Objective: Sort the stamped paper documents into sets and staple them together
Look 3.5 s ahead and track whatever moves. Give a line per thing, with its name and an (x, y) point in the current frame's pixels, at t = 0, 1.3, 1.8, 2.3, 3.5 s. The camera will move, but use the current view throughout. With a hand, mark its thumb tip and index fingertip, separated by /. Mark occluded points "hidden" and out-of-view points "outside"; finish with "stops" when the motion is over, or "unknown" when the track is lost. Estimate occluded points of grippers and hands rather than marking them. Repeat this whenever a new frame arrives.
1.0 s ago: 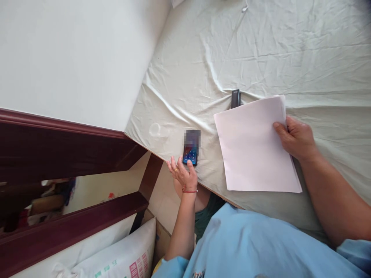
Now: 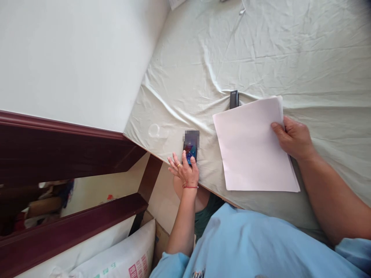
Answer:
left hand: (191, 157)/(184, 151) (188, 165)/(181, 157) (186, 165)/(184, 158) (201, 153)/(205, 149) (220, 140)/(220, 143)

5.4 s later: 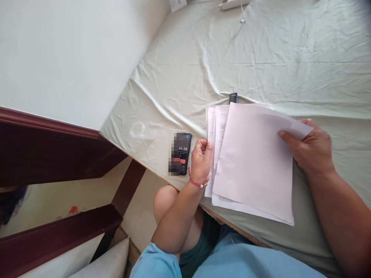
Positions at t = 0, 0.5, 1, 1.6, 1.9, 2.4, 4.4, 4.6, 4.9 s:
stack of white paper documents: (255, 161) (261, 156) (263, 155) (263, 154) (263, 156) (263, 158) (262, 148) (263, 148) (259, 151)
left hand: (214, 140)/(210, 146) (209, 143)/(210, 147) (209, 146)/(208, 144) (222, 146)/(221, 151) (222, 148)/(215, 151) (212, 144)/(210, 146) (222, 144)/(223, 148) (226, 147)/(222, 148) (217, 143)/(215, 146)
right hand: (279, 133)/(285, 132) (289, 127)/(300, 115) (293, 126)/(300, 114) (295, 125)/(303, 116) (291, 126)/(299, 118) (290, 126)/(295, 117) (300, 127)/(311, 124) (299, 127)/(309, 123) (299, 124)/(305, 118)

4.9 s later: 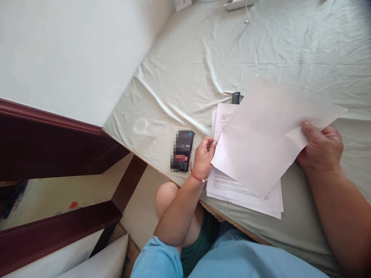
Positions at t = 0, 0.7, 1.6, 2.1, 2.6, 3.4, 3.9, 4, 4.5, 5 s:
stack of white paper documents: (261, 149) (256, 158) (253, 164) (256, 160) (261, 161) (261, 166) (259, 167) stops
left hand: (219, 141)/(217, 144) (217, 144)/(216, 140) (223, 142)/(220, 146) (228, 143)/(224, 142) (223, 139)/(220, 147) (218, 138)/(217, 144) (219, 138)/(218, 151) (220, 139)/(218, 152) (221, 141)/(221, 151) (223, 141)/(223, 151)
right hand: (300, 123)/(306, 117) (285, 128)/(284, 123) (276, 133)/(278, 129) (288, 125)/(295, 116) (291, 125)/(293, 129) (287, 127)/(288, 128) unknown

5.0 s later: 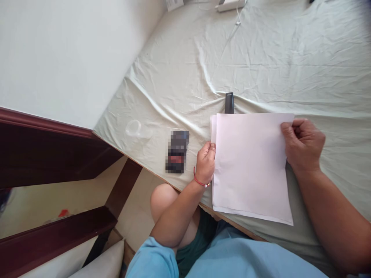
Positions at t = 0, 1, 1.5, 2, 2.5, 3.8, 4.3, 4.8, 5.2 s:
stack of white paper documents: (251, 165) (252, 162) (247, 155) (255, 178) (256, 187) (253, 178) (250, 176) (255, 171) (258, 168)
left hand: (217, 141)/(217, 151) (216, 144)/(218, 152) (207, 137)/(213, 137) (227, 149)/(232, 151) (227, 151)/(228, 163) (227, 149)/(229, 158) (225, 146)/(226, 151) (227, 146)/(229, 152) (229, 143)/(229, 150)
right hand: (283, 125)/(283, 127) (282, 123)/(290, 112) (273, 126)/(270, 131) (267, 125)/(262, 111) (249, 132)/(247, 134) (243, 124)/(246, 132) (238, 121)/(241, 128) (242, 116)/(244, 124) (239, 110)/(235, 106)

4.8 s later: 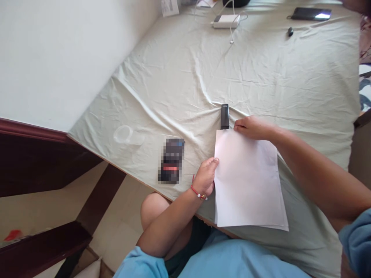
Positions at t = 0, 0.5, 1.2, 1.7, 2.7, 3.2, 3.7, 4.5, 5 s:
stack of white paper documents: (249, 180) (251, 177) (248, 182) (247, 166) (234, 153) (233, 152) (234, 151) (238, 145) (239, 145)
left hand: (224, 157)/(225, 161) (226, 154)/(224, 159) (225, 158)/(226, 164) (212, 158)/(216, 164) (219, 159)/(219, 157) (206, 152)/(207, 152) (201, 148)/(200, 147) (198, 151)/(189, 144) (200, 147)/(195, 150)
right hand: (236, 127)/(238, 134) (234, 122)/(229, 118) (237, 126)/(229, 117) (309, 132)/(277, 126) (252, 137)/(256, 135) (252, 134)/(255, 132) (253, 135)/(255, 129) (258, 132)/(262, 126) (259, 132)/(263, 126)

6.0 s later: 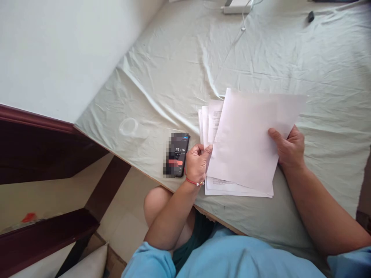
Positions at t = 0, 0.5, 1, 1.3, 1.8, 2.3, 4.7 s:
stack of white paper documents: (246, 143) (248, 142) (250, 141) (250, 141) (248, 142) (251, 147) (250, 170)
left hand: (215, 145)/(206, 151) (210, 142)/(203, 142) (210, 142)/(209, 148) (209, 141)/(210, 148) (211, 142)/(211, 147) (212, 144)/(212, 149) (222, 146)/(225, 141)
right hand: (268, 130)/(273, 122) (275, 127)/(278, 124) (273, 128)/(275, 126) (273, 129)/(274, 126) (275, 127)/(274, 126) (280, 127)/(280, 126) (270, 134)/(275, 120)

